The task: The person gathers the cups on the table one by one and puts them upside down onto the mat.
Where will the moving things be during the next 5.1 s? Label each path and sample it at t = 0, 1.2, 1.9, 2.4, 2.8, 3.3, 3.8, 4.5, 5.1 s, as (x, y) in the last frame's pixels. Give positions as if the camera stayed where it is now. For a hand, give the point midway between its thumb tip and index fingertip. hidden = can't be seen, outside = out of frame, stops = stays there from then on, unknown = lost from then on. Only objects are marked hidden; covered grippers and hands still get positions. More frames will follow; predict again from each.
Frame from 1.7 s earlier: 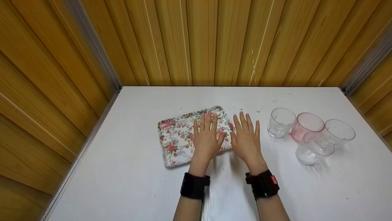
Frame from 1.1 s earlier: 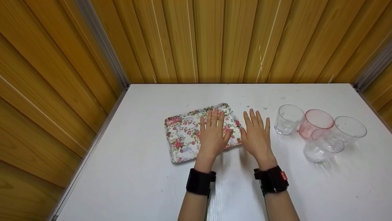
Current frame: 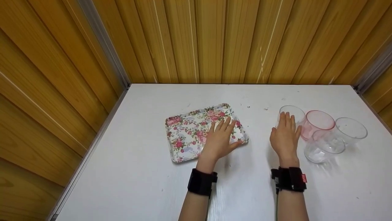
small clear faceted glass: (292, 118) (292, 118) (286, 121) (281, 115) (269, 115) (261, 117) (255, 119) (247, 121) (244, 121)
right hand: (282, 123) (285, 127) (287, 126) (279, 121) (269, 122) (262, 123) (257, 124) (252, 124) (248, 125)

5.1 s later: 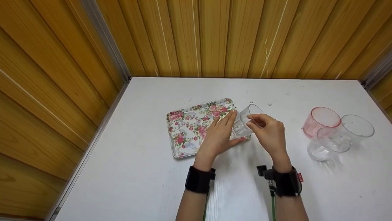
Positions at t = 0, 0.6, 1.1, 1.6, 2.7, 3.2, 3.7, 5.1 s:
small clear faceted glass: (247, 120) (245, 121) (243, 121) (242, 121) (240, 121) stops

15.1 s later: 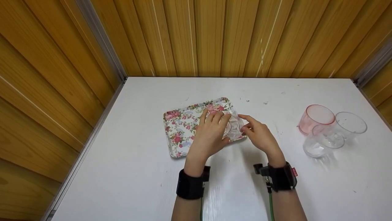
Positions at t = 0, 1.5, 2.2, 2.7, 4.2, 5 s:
small clear faceted glass: (231, 126) (228, 128) (226, 129) (226, 129) (223, 129) (222, 129)
right hand: (243, 124) (240, 129) (239, 130) (239, 130) (237, 136) (239, 134)

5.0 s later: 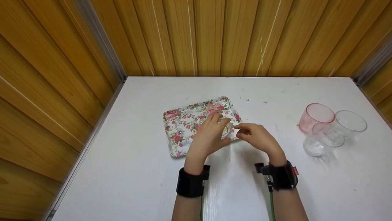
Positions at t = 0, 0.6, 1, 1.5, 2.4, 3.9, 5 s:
small clear faceted glass: (222, 128) (217, 128) (212, 127) (207, 127) (201, 126) (191, 125) (187, 124)
left hand: (233, 131) (230, 131) (224, 130) (218, 128) (213, 127) (203, 124) (196, 121)
right hand: (239, 134) (250, 132) (258, 130) (270, 129) (286, 128) (302, 133) (313, 131)

